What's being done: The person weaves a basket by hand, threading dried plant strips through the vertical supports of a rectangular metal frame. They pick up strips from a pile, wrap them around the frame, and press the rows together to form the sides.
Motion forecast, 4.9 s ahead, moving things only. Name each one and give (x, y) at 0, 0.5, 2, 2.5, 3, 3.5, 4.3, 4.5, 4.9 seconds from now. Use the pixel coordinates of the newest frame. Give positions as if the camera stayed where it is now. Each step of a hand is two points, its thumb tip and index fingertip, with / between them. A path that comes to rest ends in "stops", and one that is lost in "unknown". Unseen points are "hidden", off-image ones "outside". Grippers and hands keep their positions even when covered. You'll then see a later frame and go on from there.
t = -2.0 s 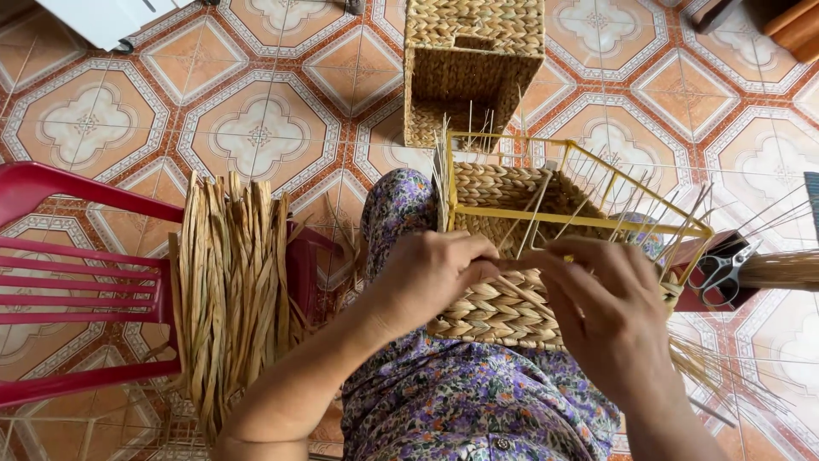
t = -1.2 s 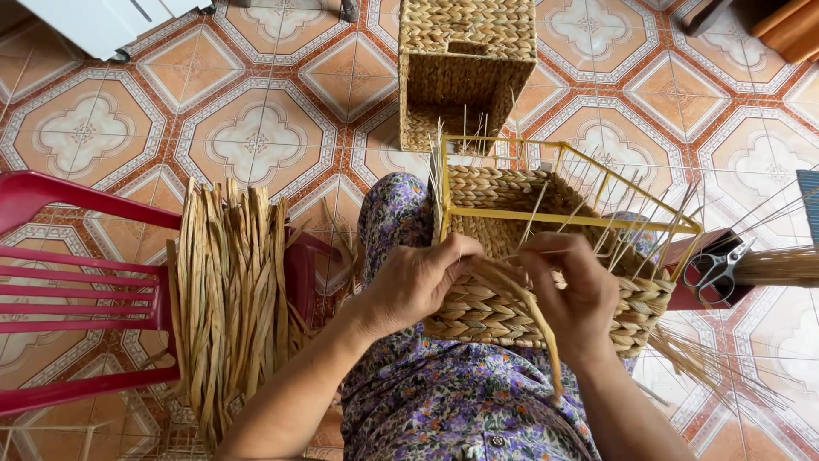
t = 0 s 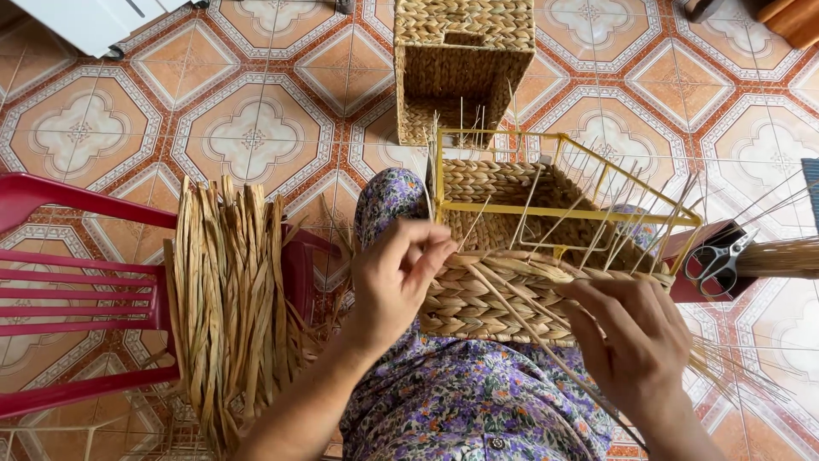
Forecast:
half-woven basket with yellow metal frame: (544, 237) (542, 240) (544, 238) (536, 228) (525, 229) (533, 226) (550, 235) stops
short thin dried plant strip: (544, 346) (518, 269) (528, 355) (528, 337) stops
long dried plant strip: hidden hidden hidden hidden hidden (312, 234) (603, 273) (606, 272) (614, 275)
left hand: (460, 252)/(456, 239) (494, 263)/(494, 258) (507, 266)/(529, 260) (369, 234)/(374, 217) (281, 278)/(268, 272) (290, 282)/(296, 263) (491, 281)/(491, 260) (504, 267)/(499, 241) (507, 270)/(508, 255)
right hand: (559, 298)/(561, 279) (545, 296)/(539, 276) (541, 284)/(546, 263) (556, 285)/(551, 262) (559, 276)/(555, 262) (564, 303)/(564, 273) unknown

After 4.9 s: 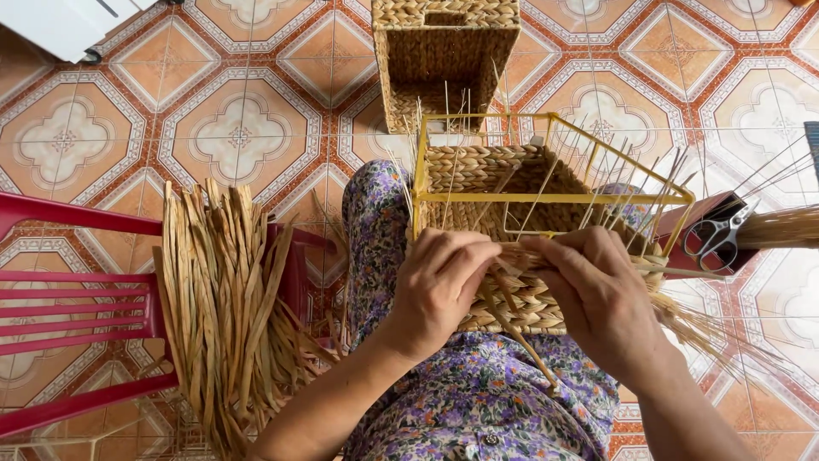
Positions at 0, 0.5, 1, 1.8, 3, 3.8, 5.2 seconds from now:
half-woven basket with yellow metal frame: (534, 223) (536, 224) (536, 224) (535, 231) (532, 229) (525, 233) (507, 213)
short thin dried plant strip: (518, 338) (520, 340) (499, 301) hidden hidden hidden hidden
long dried plant strip: (601, 260) (637, 303) (600, 289) (556, 330) (536, 306) (649, 282) (437, 200)
left hand: (494, 260)/(493, 246) (478, 284)/(478, 280) (497, 245)/(490, 233) (497, 261)/(502, 255) (521, 256)/(514, 243) (515, 280)/(516, 266) (490, 280)/(493, 270)
right hand: (540, 275)/(538, 246) (503, 268)/(507, 238) (489, 320)/(523, 280) (530, 266)/(536, 233) (524, 321)/(548, 294) (653, 306)/(667, 281) (498, 228)/(488, 241)

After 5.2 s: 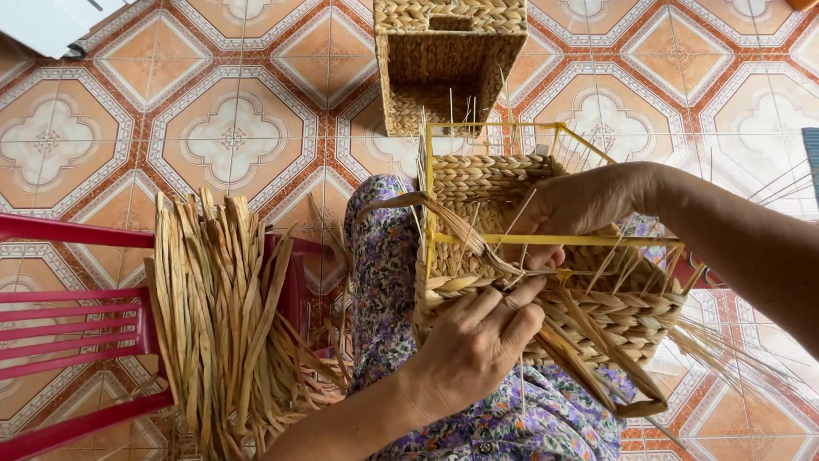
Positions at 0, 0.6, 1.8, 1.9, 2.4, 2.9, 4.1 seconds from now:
half-woven basket with yellow metal frame: (537, 247) (540, 249) (553, 265) (552, 259) (558, 266) (555, 268) (568, 278)
long dried plant strip: (461, 230) (420, 255) (573, 317) (564, 300) (616, 253) (633, 223) (653, 262)
left hand: (520, 322)/(525, 314) (547, 344)/(519, 329) (533, 339)/(526, 330) (542, 344)/(524, 333) (549, 303)/(552, 287) (587, 323)/(592, 304) (592, 349)/(587, 313)
right hand: (526, 262)/(513, 272) (538, 225)/(512, 218) (562, 277)/(547, 275) (555, 247)/(543, 254) (583, 273)/(559, 265) (600, 279)/(581, 274) (810, 305)/(776, 305)

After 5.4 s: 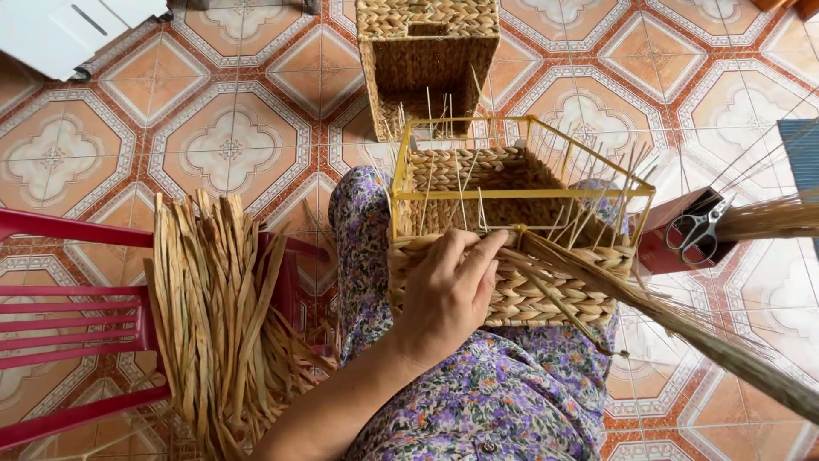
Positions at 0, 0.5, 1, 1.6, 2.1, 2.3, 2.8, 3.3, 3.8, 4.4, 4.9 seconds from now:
long dried plant strip: (640, 305) (619, 284) (596, 274) (591, 277) (591, 277) (588, 288) (566, 286) (574, 308) (565, 293) (561, 295) (550, 284)
left hand: (498, 261)/(501, 231) (493, 263)/(510, 247) (500, 270)/(534, 245) (523, 259)/(530, 244) (516, 269)/(536, 249) (521, 258)/(532, 250) (520, 256)/(527, 241) (545, 258)/(559, 243) (465, 252)/(468, 237) (462, 264)/(466, 244) (212, 263)/(210, 259)

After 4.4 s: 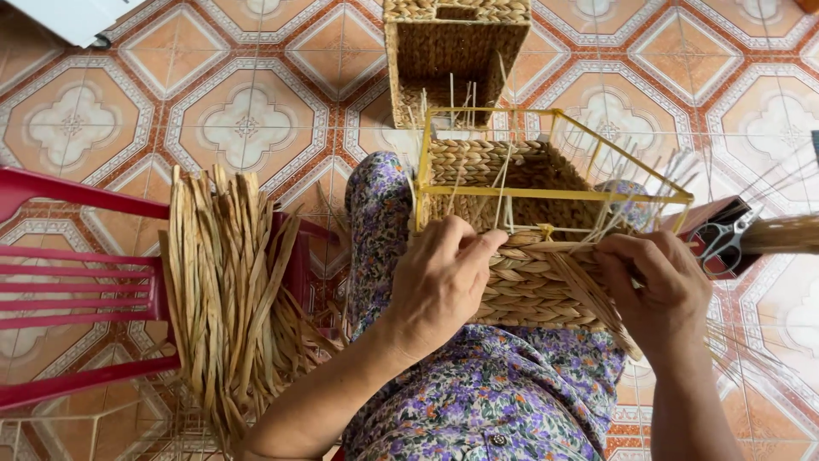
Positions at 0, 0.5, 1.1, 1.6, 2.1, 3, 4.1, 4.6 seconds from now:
half-woven basket with yellow metal frame: (537, 220) (525, 215) (525, 215) (525, 215) (519, 219) (510, 220) stops
long dried plant strip: (589, 292) (578, 280) (578, 280) (578, 280) (587, 302) (574, 313) (652, 273) (628, 263)
broad dried plant strip: hidden hidden (248, 226) (507, 351) (545, 326) (618, 277) (601, 290) (605, 301)
left hand: (488, 255)/(494, 235) (231, 241)/(228, 237) (244, 259)/(243, 259) (485, 355)/(486, 332) (565, 262)/(566, 237) (541, 286)/(553, 275) (560, 270)/(564, 253) (575, 249)/(573, 248)

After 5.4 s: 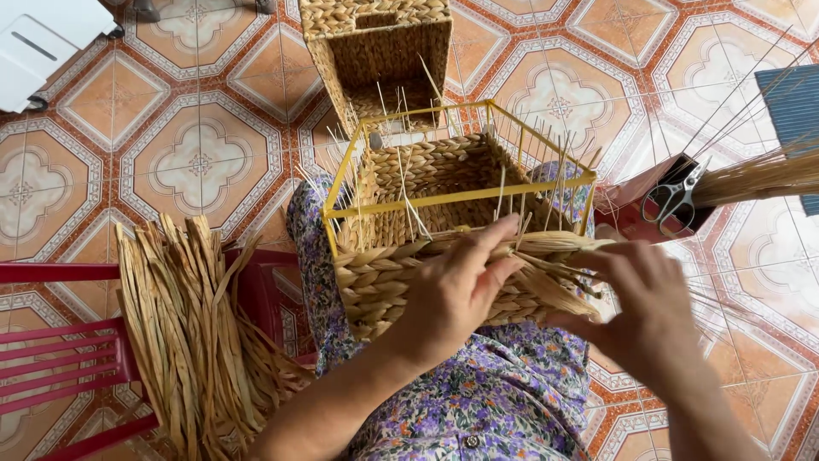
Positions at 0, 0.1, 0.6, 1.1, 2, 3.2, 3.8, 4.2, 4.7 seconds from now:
long dried plant strip: (557, 245) (554, 246) (591, 234) (614, 230) (564, 300) (621, 225) (613, 199) (589, 247) (586, 238)
broad dried plant strip: (553, 287) (549, 282) (577, 259) (566, 274) (593, 263) (586, 264) (576, 282) (583, 283) (581, 272)
left hand: (512, 255)/(506, 227) (524, 250)/(519, 219) (550, 249)/(536, 247) (525, 252)/(536, 227) (545, 246)/(545, 243) (562, 245)/(555, 236) (552, 239)/(549, 228) (562, 238)/(564, 237) (541, 248)/(542, 220)
right hand: (558, 304)/(586, 256) (543, 308)/(569, 261) (586, 282)/(587, 242) (572, 239)/(568, 228) (582, 278)/(612, 238) (603, 254)/(607, 242) (647, 241)/(629, 243) (620, 261)/(609, 225) (610, 263)/(622, 227)

